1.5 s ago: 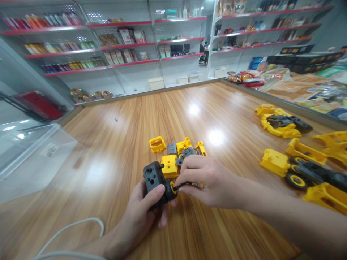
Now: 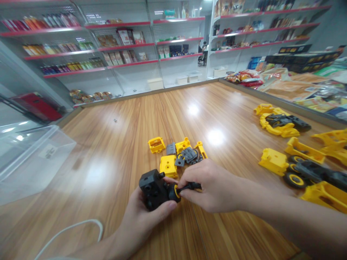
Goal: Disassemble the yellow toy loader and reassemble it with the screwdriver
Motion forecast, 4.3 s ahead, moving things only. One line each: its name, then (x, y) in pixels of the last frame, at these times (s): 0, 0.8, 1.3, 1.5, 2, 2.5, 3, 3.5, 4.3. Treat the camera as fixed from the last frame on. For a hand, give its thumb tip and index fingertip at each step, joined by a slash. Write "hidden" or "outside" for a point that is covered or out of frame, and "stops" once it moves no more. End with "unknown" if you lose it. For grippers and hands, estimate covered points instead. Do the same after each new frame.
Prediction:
black toy loader chassis: (155, 190) (164, 191) (176, 205) (176, 207) (179, 209) (178, 209) (178, 209) (176, 207) (167, 204)
black toy screwdriver: (190, 186) (196, 171) (199, 163) (202, 159) (205, 154) (200, 157) (199, 161) (199, 158) (198, 187)
black wheel with yellow hub: hidden hidden hidden hidden hidden hidden hidden (196, 154) (173, 182)
left hand: (173, 201)/(169, 183) (167, 188)/(168, 176) (174, 195)/(177, 182) (176, 199)/(180, 185) (179, 204)/(183, 187) (179, 203)/(183, 186) (179, 204)/(184, 187) (174, 198)/(180, 183) (166, 186)/(175, 175)
right hand: (184, 191)/(182, 195) (198, 163)/(194, 163) (198, 164)/(195, 166) (201, 159)/(200, 161) (203, 154)/(199, 153) (197, 158)/(193, 155) (194, 161)/(193, 158) (195, 158)/(193, 153) (182, 192)/(175, 183)

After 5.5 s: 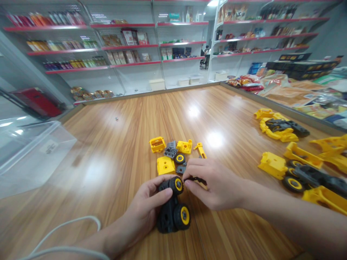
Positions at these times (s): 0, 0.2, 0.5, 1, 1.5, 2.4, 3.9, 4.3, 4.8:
black toy screwdriver: (197, 180) (197, 181) (197, 183) (197, 184) (195, 183) (196, 184) (190, 165) (188, 171) (189, 172)
right hand: (190, 184)/(188, 186) (189, 187)/(187, 189) (193, 189)/(191, 191) (192, 189)/(188, 190) (191, 188)/(187, 187) (193, 190)/(187, 188) (196, 170)/(184, 166) (194, 175)/(183, 172) (192, 173)/(185, 173)

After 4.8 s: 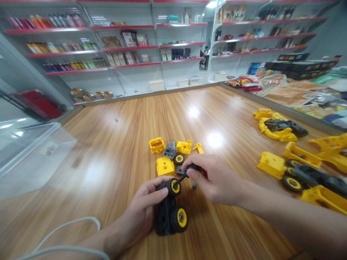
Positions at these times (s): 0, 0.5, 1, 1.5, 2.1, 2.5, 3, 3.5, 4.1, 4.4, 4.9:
black toy screwdriver: (188, 172) (187, 173) (186, 177) (185, 180) (187, 174) (196, 184) (194, 187) (193, 187) (197, 186) (195, 188) (193, 187)
black wheel with yellow hub: (174, 187) (173, 188) (174, 188) (175, 189) (175, 189) (179, 191) (179, 190) (179, 190) (181, 195) (178, 192) (177, 191)
left hand: (170, 190)/(176, 182) (170, 189)/(176, 182) (171, 189)/(178, 182) (170, 189)/(177, 183) (171, 188)/(178, 183) (175, 192)/(181, 182) (174, 193)/(180, 179) (174, 192)/(181, 180) (176, 197)/(181, 185) (174, 193)/(179, 182) (174, 193)/(179, 182)
right hand: (191, 173)/(184, 174) (194, 177)/(185, 174) (195, 178)/(183, 181) (195, 180)/(181, 181) (186, 181)/(181, 175) (187, 186)/(189, 189) (187, 192)/(189, 193) (190, 191)/(189, 192) (189, 189)/(195, 198) (190, 194)/(188, 194) (190, 192)/(188, 193)

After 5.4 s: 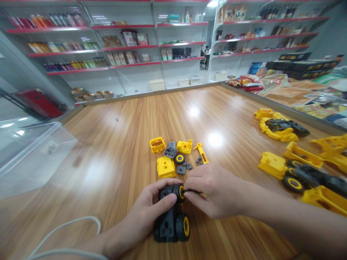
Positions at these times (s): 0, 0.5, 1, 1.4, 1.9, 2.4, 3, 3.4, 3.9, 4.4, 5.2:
black toy loader chassis: (167, 214) (167, 216) (167, 215) (166, 214) (165, 215) (165, 214) (165, 213) (165, 215) (165, 214) (167, 215) (179, 212)
black toy screwdriver: (194, 191) (197, 192) (197, 189) (195, 191) (195, 192) (195, 193) (193, 190) (194, 195) (196, 194) (197, 190) (189, 164)
black wheel with yellow hub: (179, 194) (180, 195) (179, 194) (178, 193) (178, 194) (179, 195) (177, 192) (178, 195) (178, 194) (178, 192) (174, 187)
left hand: (175, 196)/(181, 182) (176, 200)/(182, 184) (175, 200)/(180, 183) (174, 202)/(178, 184) (174, 201)/(178, 184) (174, 200)/(179, 184) (174, 198)/(179, 182) (175, 202)/(179, 185) (174, 201)/(179, 184) (174, 200)/(180, 182) (170, 189)/(176, 183)
right hand: (191, 195)/(192, 198) (190, 196)/(192, 203) (188, 195)/(190, 202) (189, 196)/(189, 199) (192, 198)/(188, 197) (190, 197)/(192, 199) (187, 194)/(191, 198) (190, 199)/(195, 204) (188, 197)/(196, 205) (188, 193)/(196, 201) (191, 164)/(187, 164)

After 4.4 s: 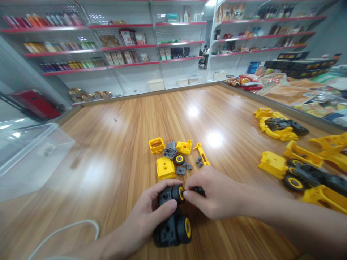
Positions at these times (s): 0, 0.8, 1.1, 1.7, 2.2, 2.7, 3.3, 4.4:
black toy loader chassis: (168, 217) (179, 214) (179, 210) (163, 211) (160, 191) (137, 249) (165, 185) (165, 187)
black toy screwdriver: (197, 191) (189, 164) (190, 164) (192, 164) (195, 165) (195, 165) (199, 168) (202, 176)
black wheel with yellow hub: (178, 194) (174, 188) (171, 191) hidden hidden hidden hidden hidden
black wheel with yellow hub: (179, 160) (179, 160) (179, 160) (185, 160) (188, 162) (188, 163) (181, 171) (183, 181)
left hand: (174, 202)/(180, 183) (170, 190)/(176, 184) (171, 191)/(173, 188) (164, 181)/(176, 192) (152, 193)/(166, 181) outside/(155, 254) (165, 191)/(171, 168) (166, 191)/(172, 169)
right hand: (189, 194)/(196, 203) (191, 165)/(187, 165) (189, 170)/(185, 164) (189, 167)/(188, 163) (188, 167)/(192, 165) (188, 167)/(192, 165) (186, 174)/(185, 170) (191, 190)/(188, 180)

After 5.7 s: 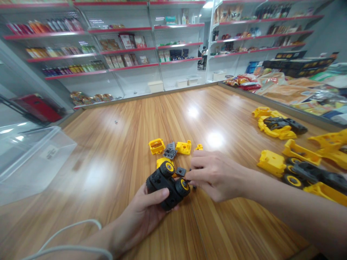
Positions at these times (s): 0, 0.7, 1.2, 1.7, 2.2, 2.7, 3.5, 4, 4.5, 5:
black toy screwdriver: (194, 181) (193, 182) (194, 183) (196, 183) (196, 184) (195, 183) (197, 181) (188, 171) (193, 171) (195, 170)
black wheel with yellow hub: (183, 187) (184, 188) (184, 189) (185, 189) (185, 190) (185, 190) (184, 189) (177, 183) (178, 185) (179, 186)
left hand: (170, 189)/(175, 174) (174, 192)/(174, 177) (174, 193)/(174, 177) (175, 194)/(175, 178) (175, 195)/(175, 178) (174, 194)/(175, 178) (173, 193)/(175, 178) (163, 185)/(164, 166) (165, 185)/(169, 172) (166, 187)/(165, 174)
right hand: (196, 182)/(194, 183) (191, 186)/(194, 187) (193, 187)/(196, 189) (195, 189)/(193, 188) (196, 189)/(191, 187) (197, 187)/(191, 187) (198, 188)/(188, 185) (195, 175)/(182, 172) (193, 177)/(188, 175) (190, 173)/(194, 177)

